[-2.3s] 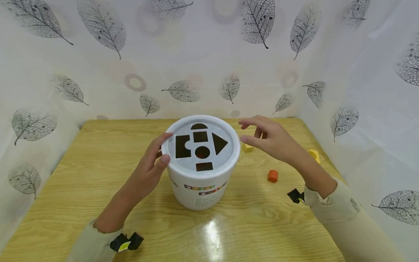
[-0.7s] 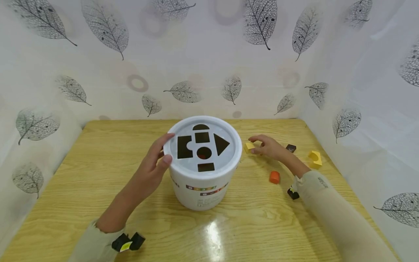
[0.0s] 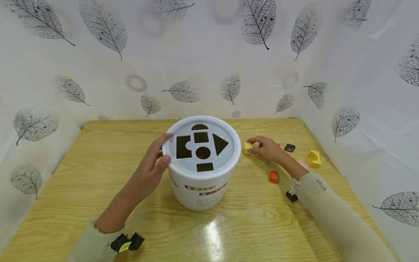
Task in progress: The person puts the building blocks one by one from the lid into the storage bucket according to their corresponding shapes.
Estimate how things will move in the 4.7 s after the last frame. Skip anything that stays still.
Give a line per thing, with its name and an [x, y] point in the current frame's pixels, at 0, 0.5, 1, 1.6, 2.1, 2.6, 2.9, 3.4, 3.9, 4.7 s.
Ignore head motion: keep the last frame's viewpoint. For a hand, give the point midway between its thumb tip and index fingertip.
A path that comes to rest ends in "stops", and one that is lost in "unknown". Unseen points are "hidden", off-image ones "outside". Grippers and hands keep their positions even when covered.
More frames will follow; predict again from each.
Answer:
yellow cube block: [248, 148] [251, 142] [249, 132] [235, 120] [216, 123] [206, 128] [202, 131] [198, 137] hidden hidden
right hand: [248, 146] [248, 142] [248, 132] [236, 117] [216, 122] [205, 127] [202, 130] [200, 135] [219, 124] [269, 128]

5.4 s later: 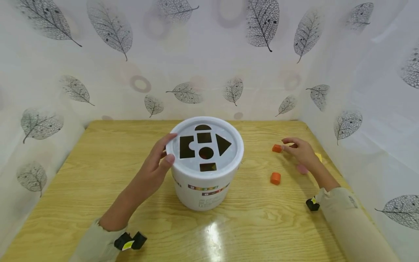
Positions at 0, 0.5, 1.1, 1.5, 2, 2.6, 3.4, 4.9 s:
orange rectangular block: [277, 148] [277, 148] [277, 148] [272, 145] [261, 137] [251, 128] [213, 155] hidden
right hand: [282, 144] [278, 145] [279, 146] [274, 143] [263, 135] [257, 128] [216, 153] [240, 152]

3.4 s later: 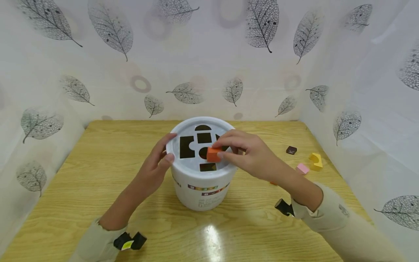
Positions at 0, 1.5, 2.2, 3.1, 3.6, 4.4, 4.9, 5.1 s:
dark brown block: [291, 151] [291, 151] [291, 151] [291, 151] [291, 151] [292, 150] [285, 144] [277, 140]
right hand: [216, 153] [240, 152] [277, 143] [289, 146] [291, 147] [292, 150] [286, 143] [278, 139]

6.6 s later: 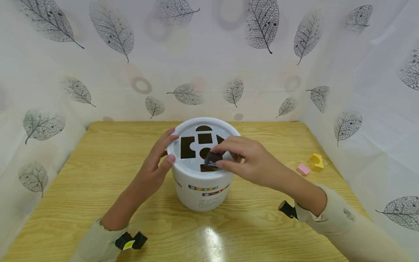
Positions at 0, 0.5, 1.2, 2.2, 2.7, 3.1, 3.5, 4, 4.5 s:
orange cylinder block: [276, 179] [276, 179] [276, 179] [276, 179] [276, 179] [276, 179] [275, 176] [274, 166] [259, 147]
right hand: [214, 160] [209, 164] [226, 153] [276, 164] [278, 172] [274, 176] [275, 172] [273, 164] [260, 146]

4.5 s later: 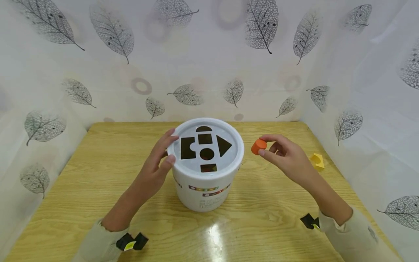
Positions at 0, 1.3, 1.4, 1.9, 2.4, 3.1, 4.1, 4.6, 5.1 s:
orange cylinder block: [259, 147] [208, 149] [207, 149] hidden hidden hidden hidden hidden hidden
right hand: [260, 147] [207, 149] [206, 150] [208, 150] [247, 140] [300, 151] [324, 159] [319, 161] [317, 159]

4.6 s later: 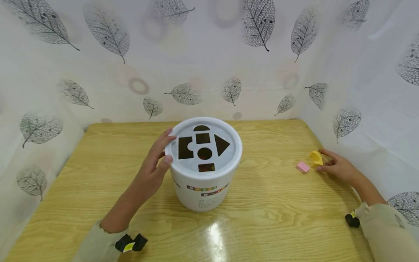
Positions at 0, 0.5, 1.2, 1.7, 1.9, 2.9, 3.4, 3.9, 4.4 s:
yellow arch block: [317, 158] [316, 158] [311, 159] [308, 159] [307, 159] [305, 157] [305, 158] [299, 148] [274, 141]
right hand: [318, 158] [316, 157] [317, 158] [313, 161] [313, 162] [304, 157] [304, 157] [297, 145] [271, 136]

